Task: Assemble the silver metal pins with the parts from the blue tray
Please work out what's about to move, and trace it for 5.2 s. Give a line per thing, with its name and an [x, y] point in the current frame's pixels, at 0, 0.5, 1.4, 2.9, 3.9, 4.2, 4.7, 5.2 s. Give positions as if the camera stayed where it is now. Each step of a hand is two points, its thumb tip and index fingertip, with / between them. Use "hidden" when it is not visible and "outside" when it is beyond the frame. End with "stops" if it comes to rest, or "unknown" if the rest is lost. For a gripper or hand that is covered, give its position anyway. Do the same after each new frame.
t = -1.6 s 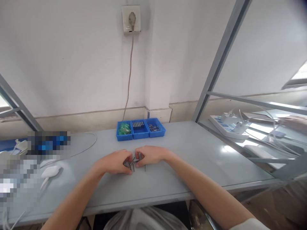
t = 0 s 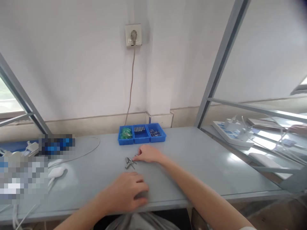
silver metal sleeve: hidden hidden [142, 150] [130, 144] [140, 127] [143, 131] stops
left hand: [146, 204]/[145, 197] [133, 169]/[135, 173] [124, 145]/[126, 144] [132, 146]/[133, 145] [130, 143]/[129, 140] [131, 147]/[133, 143] [132, 147]/[133, 146] [132, 148]/[134, 148]
right hand: [133, 161]/[141, 159] [133, 160]/[142, 160] [143, 155]/[140, 155] [152, 128]/[160, 140] [141, 129]/[139, 128] [144, 133]/[143, 132] stops

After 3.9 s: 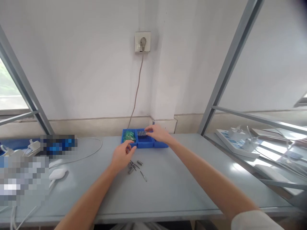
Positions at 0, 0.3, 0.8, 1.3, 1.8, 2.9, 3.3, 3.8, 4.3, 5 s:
silver metal sleeve: [140, 163] [140, 163] [140, 163] [140, 163] [140, 163] [139, 161] [138, 157] [136, 151] [135, 151] [138, 147]
left hand: [135, 147]/[134, 144] [136, 151]/[137, 147] [137, 151]/[138, 150] [137, 152]/[138, 152] [137, 153]/[139, 153] [130, 155]/[133, 154] [131, 156]/[134, 157] [138, 153]/[137, 157] [135, 155]/[132, 156] [136, 154]/[131, 156]
right hand: [146, 134]/[144, 132] [148, 137]/[147, 136] [147, 139]/[149, 136] [148, 137]/[147, 136] [147, 137]/[148, 135] [142, 163]/[139, 160] [142, 159]/[137, 161] [137, 152]/[135, 151] [136, 153]/[134, 151] [140, 148]/[138, 146]

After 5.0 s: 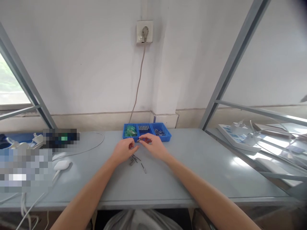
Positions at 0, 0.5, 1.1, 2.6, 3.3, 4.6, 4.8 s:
long silver metal pin: [143, 168] [143, 168] [143, 168] [143, 168] [144, 167] [161, 127] [162, 129]
silver metal sleeve: [139, 140] [149, 127] [149, 129] hidden hidden hidden hidden
left hand: [137, 147]/[132, 149] [136, 146]/[132, 150] [136, 146]/[132, 150] [97, 127]/[97, 129] [95, 127]/[94, 127] [134, 141]/[135, 143] [135, 142]/[136, 143]
right hand: [140, 141]/[138, 139] [150, 128]/[150, 128] [151, 130]/[149, 130] [138, 162]/[138, 159] [144, 166]/[142, 162] [168, 120]/[166, 128] [162, 123]/[167, 130]

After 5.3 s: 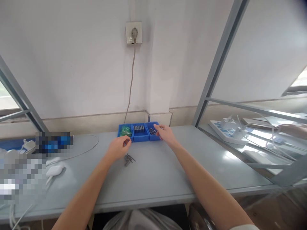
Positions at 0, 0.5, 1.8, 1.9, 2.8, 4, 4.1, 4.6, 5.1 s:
silver metal sleeve: [127, 164] [127, 164] [127, 164] [127, 164] [127, 164] [128, 155] [128, 154] [135, 140] [133, 144]
thin silver metal pin: [132, 158] [132, 158] [135, 141] [135, 141] [157, 130] hidden hidden hidden hidden
left hand: [129, 143]/[131, 143] [125, 153]/[127, 152] [132, 141]/[131, 145] [133, 141]/[132, 145] [133, 143]/[133, 144] [125, 144]/[130, 145] [125, 142]/[130, 144] [131, 147]/[132, 145] [134, 147]/[132, 148]
right hand: [154, 125]/[155, 130] [135, 161]/[135, 160] [136, 138]/[140, 147] [136, 137]/[140, 144] [156, 125]/[158, 130] [128, 164]/[127, 163] [130, 156]/[128, 156] [135, 141]/[133, 139] [134, 144]/[135, 142]

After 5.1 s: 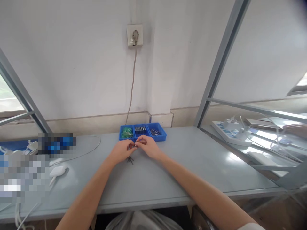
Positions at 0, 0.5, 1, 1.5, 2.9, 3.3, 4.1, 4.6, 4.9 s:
silver metal sleeve: [135, 144] [137, 139] [137, 131] [137, 131] hidden hidden hidden hidden hidden
silver metal sleeve: [128, 160] [128, 160] [128, 160] [128, 160] [128, 160] [128, 158] [128, 155] [132, 137] [132, 136]
left hand: [136, 148]/[134, 149] [136, 146]/[134, 148] [134, 147]/[134, 148] [134, 148]/[134, 149] [126, 139]/[127, 142] [124, 137]/[125, 140] [129, 141]/[129, 143] [133, 140]/[134, 145] [131, 140]/[134, 138]
right hand: [136, 144]/[137, 143] [138, 140]/[138, 138] [139, 133]/[137, 132] [139, 134]/[138, 134] [133, 133]/[135, 136] [124, 164]/[125, 157] [127, 161]/[127, 156] [136, 139]/[132, 131] [135, 138]/[133, 129]

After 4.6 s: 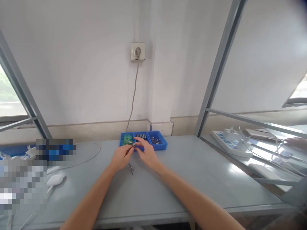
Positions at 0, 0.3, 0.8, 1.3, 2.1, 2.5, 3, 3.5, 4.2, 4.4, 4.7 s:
silver metal sleeve: [133, 145] [133, 144] [133, 147] [133, 146] [138, 139] [138, 139] [138, 138] hidden hidden hidden hidden
pair of thin silver pins: [131, 169] [131, 169] [131, 169] [131, 169] [131, 169] [131, 169] [131, 169] [132, 167] [136, 159] [140, 156] [140, 154]
left hand: [134, 148]/[135, 153] [132, 148]/[135, 146] [131, 149]/[131, 148] [132, 150]/[132, 151] [127, 146]/[128, 146] [126, 145]/[128, 145] [126, 146]/[127, 145] [124, 144]/[125, 145] [129, 148]/[130, 148] [131, 148]/[131, 149] [133, 155]/[134, 156]
right hand: [137, 147]/[134, 138] [136, 146]/[135, 137] [134, 149]/[132, 144] [135, 148]/[135, 144] [142, 141]/[139, 141] [141, 140]/[139, 140] [139, 138]/[140, 137] [131, 170]/[130, 167] [141, 163]/[135, 161] [144, 160]/[140, 160] [144, 157]/[140, 156]

